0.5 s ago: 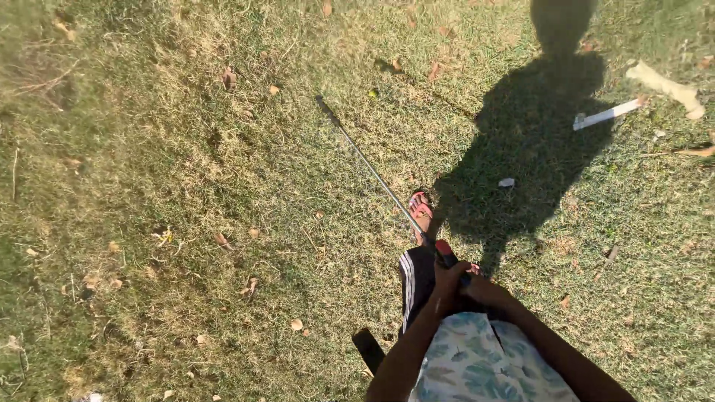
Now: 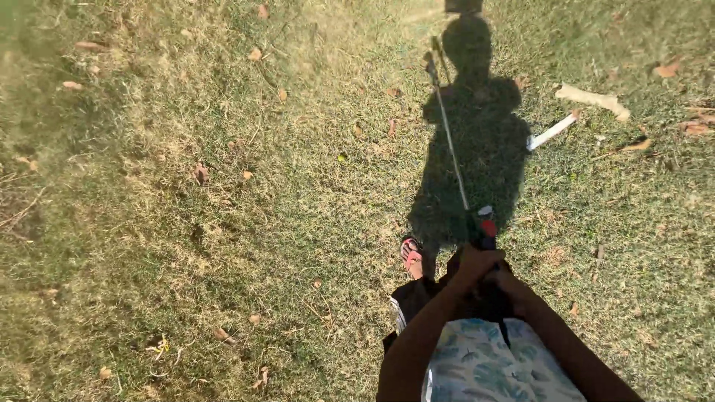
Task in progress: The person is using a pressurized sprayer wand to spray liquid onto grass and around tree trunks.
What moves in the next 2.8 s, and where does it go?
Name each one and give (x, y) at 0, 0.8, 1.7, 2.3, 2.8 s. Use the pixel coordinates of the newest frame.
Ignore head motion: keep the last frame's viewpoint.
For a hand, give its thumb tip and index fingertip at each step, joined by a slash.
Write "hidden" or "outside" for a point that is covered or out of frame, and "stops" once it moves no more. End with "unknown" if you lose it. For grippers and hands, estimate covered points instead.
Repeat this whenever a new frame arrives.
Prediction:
metal sprayer wand with black and red handle: (459, 179) (360, 138) outside outside outside
left hand: (500, 252)/(488, 250) (438, 176)/(427, 176) (465, 43)/(453, 35) (430, 9)/(411, 24) outside
right hand: (481, 277)/(474, 275) (431, 210)/(430, 202) (436, 77)/(433, 80) (397, 23)/(395, 26) (319, 12)/(324, 16)

